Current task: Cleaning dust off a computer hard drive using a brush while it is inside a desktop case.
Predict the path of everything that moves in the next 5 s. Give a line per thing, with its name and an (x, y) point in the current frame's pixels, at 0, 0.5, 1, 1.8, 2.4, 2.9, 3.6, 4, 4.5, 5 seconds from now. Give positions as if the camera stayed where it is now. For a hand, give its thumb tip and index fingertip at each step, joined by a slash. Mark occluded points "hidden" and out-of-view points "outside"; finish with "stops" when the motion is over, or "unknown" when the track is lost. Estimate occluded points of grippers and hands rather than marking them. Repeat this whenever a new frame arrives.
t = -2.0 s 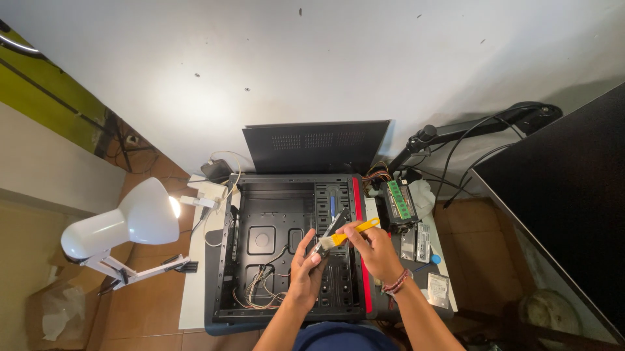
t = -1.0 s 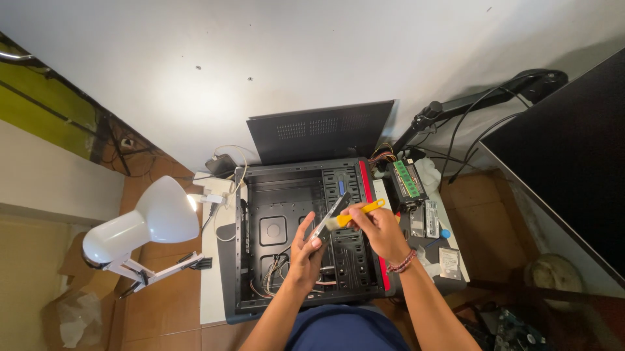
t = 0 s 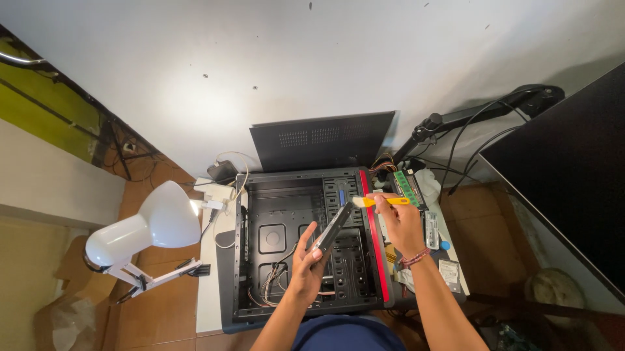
3.5-inch hard drive: (332, 228) (329, 231) (348, 236) (362, 244) (352, 244) (353, 236) (324, 235) (304, 235) (282, 243) (271, 253)
yellow-handled flat brush: (380, 202) (384, 207) (414, 246) (393, 249) stops
blue-handled thin brush: hidden hidden hidden hidden hidden hidden hidden (332, 270) (314, 286) hidden
left hand: (320, 251)/(314, 225) (312, 247)/(320, 224) (335, 259)/(338, 225) (351, 272)/(350, 234) (341, 273)/(344, 235) (337, 264)/(351, 233) (300, 259)/(327, 234) (281, 261)/(299, 226) (261, 276)/(290, 237) (261, 301)/(275, 230)
right hand: (379, 199)/(371, 197) (383, 202)/(374, 211) (412, 254)/(416, 258) (398, 271)/(398, 266) (393, 273)/(406, 259) (418, 256)/(420, 248) (356, 234)/(351, 227) (326, 238)/(315, 236) (321, 241)/(304, 231) (263, 280)/(285, 233)

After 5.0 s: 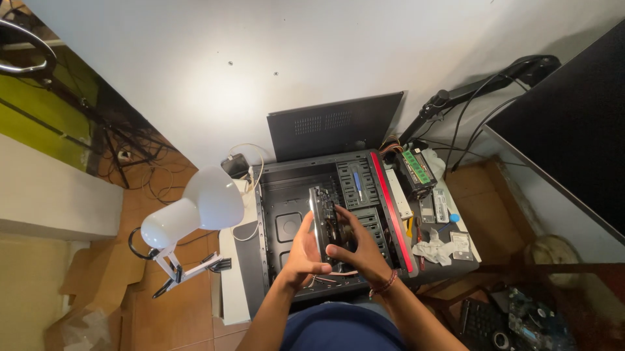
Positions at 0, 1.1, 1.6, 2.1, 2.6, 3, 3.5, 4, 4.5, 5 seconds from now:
3.5-inch hard drive: (327, 226) (331, 218) (355, 210) (369, 211) (371, 209) (378, 205) (380, 202) (378, 204) (382, 205) (385, 206)
blue-handled thin brush: hidden (402, 245) (424, 220) (436, 207) (420, 207) (425, 206) (424, 204) (424, 202) (430, 208) (436, 210)
left hand: (329, 270)/(323, 207) (307, 217)/(342, 201) (329, 211)/(362, 191) (347, 216)/(379, 195) (352, 215)/(377, 194) (356, 211)/(381, 187) (359, 207)/(384, 186) (358, 209)/(383, 189) (361, 211)/(387, 190) (365, 211)/(389, 190)
right hand: (327, 251)/(334, 208) (389, 223)/(389, 215) (425, 219)/(405, 191) (419, 217)/(413, 213) (411, 217)/(409, 214) (413, 221)/(409, 218) (416, 216)/(413, 213) (419, 215)/(416, 213) (422, 216)/(419, 212) (424, 220)/(421, 217)

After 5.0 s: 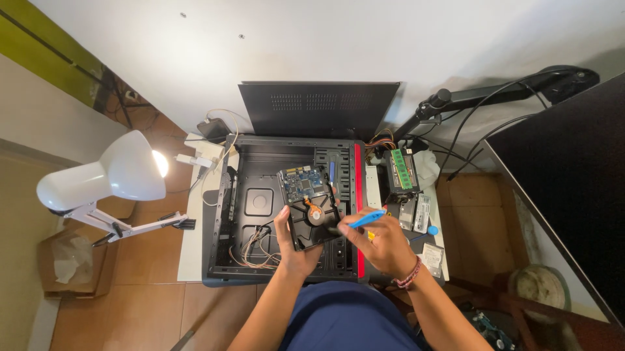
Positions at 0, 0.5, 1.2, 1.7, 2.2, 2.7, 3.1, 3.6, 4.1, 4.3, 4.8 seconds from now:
3.5-inch hard drive: (311, 205) (311, 211) (282, 209) (262, 208) (258, 208) (254, 211) (255, 210) (270, 211) (285, 218) (291, 218) (306, 224)
blue-handled thin brush: (361, 221) (365, 223) (368, 219) (262, 244) (240, 242) (243, 249) (247, 247) (272, 231) (340, 185) (340, 185) (352, 182)
left hand: (284, 205)/(322, 188) (282, 211)/(321, 192) (254, 202)/(299, 190) (234, 204)/(282, 205) (230, 205)/(275, 229) (227, 207)/(271, 212) (230, 207)/(276, 212) (245, 210)/(275, 216) (257, 209)/(305, 204) (262, 210)/(309, 204) (280, 217)/(321, 212)
right hand: (344, 230)/(344, 225) (347, 233)/(348, 230) (345, 222)/(340, 217) (245, 250)/(243, 243) (231, 248)/(228, 236) (232, 248)/(229, 237) (233, 256)/(232, 251) (258, 245)/(260, 241) (322, 185)/(318, 178) (325, 186)/(321, 179) (335, 189)/(332, 184)

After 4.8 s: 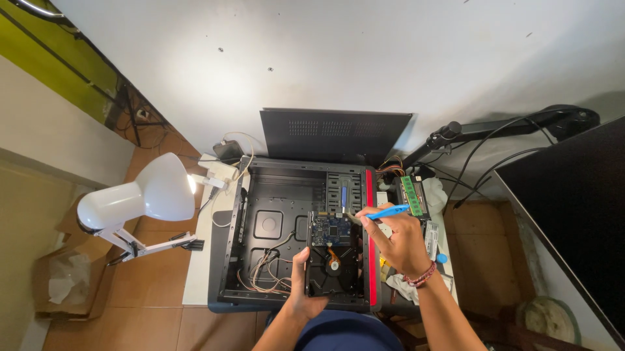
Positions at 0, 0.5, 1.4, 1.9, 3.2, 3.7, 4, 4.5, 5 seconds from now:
3.5-inch hard drive: (332, 253) (332, 256) (331, 260) (339, 264) (353, 267) (320, 256) (303, 248) (313, 252) (326, 259)
blue-handled thin brush: (381, 214) (375, 222) (374, 228) (383, 229) (409, 237) (374, 250) (413, 223) (401, 273) hidden
left hand: (307, 246)/(346, 242) (306, 249)/(343, 243) (305, 250)/(348, 249) (315, 256)/(347, 253) (324, 262)/(360, 253) (292, 250)/(328, 246) (277, 239)/(318, 230) (292, 239)/(329, 238) (302, 246)/(338, 240)
right hand: (365, 220)/(361, 215) (362, 227)/(357, 221) (362, 231)/(359, 222) (371, 231)/(367, 223) (392, 237)/(388, 229) (357, 258)/(355, 253) (400, 233)/(402, 233) (390, 284)/(397, 292) (392, 269)/(398, 264)

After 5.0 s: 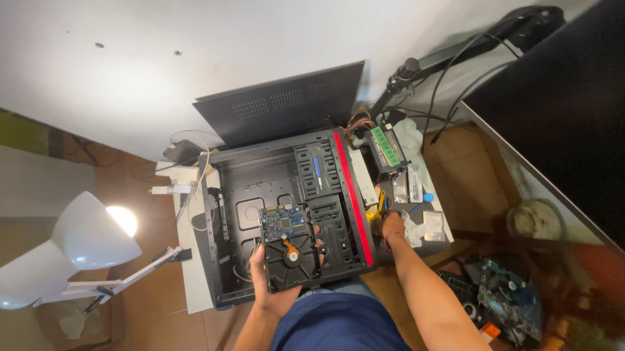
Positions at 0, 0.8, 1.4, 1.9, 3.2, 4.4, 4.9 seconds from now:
3.5-inch hard drive: (290, 247) (307, 239) (322, 232) (308, 239) (263, 242) (251, 239) (256, 232)
yellow-handled flat brush: (380, 204) (380, 206) (363, 173) (346, 195) (297, 238) (274, 254) (291, 244)
left hand: (260, 242)/(299, 222) (279, 247)/(311, 215) (295, 239)/(321, 222) (281, 246)/(314, 228) (237, 242)/(261, 229) (225, 240)/(260, 233) (230, 235)/(265, 221)
right hand: (376, 218)/(382, 212) (378, 216)/(383, 215) (348, 184)/(344, 177) (330, 198)/(330, 194) (284, 239)/(286, 234) (267, 256)/(265, 250) (283, 247)/(281, 242)

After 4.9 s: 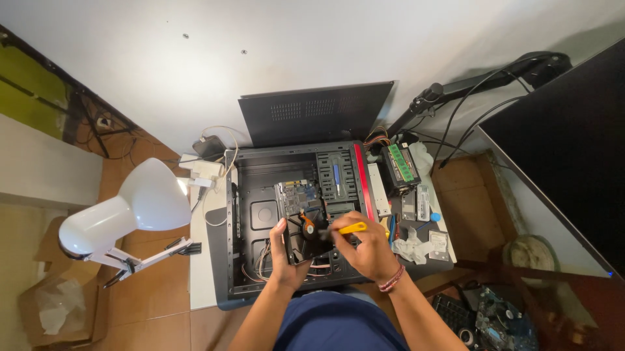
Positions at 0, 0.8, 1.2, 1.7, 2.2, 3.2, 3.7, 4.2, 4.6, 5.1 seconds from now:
3.5-inch hard drive: (304, 220) (317, 213) (324, 216) (334, 220) (332, 216) (301, 219) (291, 223) (302, 245) (297, 236) (307, 219)
yellow-handled flat brush: (345, 230) (363, 232) (375, 227) (384, 222) (377, 230) (353, 228) (347, 222) (353, 215) (339, 201) (372, 201)
left hand: (281, 220)/(312, 212) (295, 215)/(326, 201) (303, 219)/(333, 202) (309, 224)/(334, 214) (309, 224)/(334, 219) (276, 222)/(312, 210) (229, 217)/(287, 207) (291, 291)/(288, 204) (311, 271)/(289, 200) (332, 246)/(296, 187)
right hand: (335, 233)/(334, 228) (352, 244)/(349, 239) (364, 237)/(359, 235) (371, 227)/(366, 225) (366, 237)/(361, 231) (331, 226)/(325, 233) (326, 219)/(320, 218) (333, 217)/(328, 217) (323, 204)/(315, 202) (371, 191)/(355, 199)

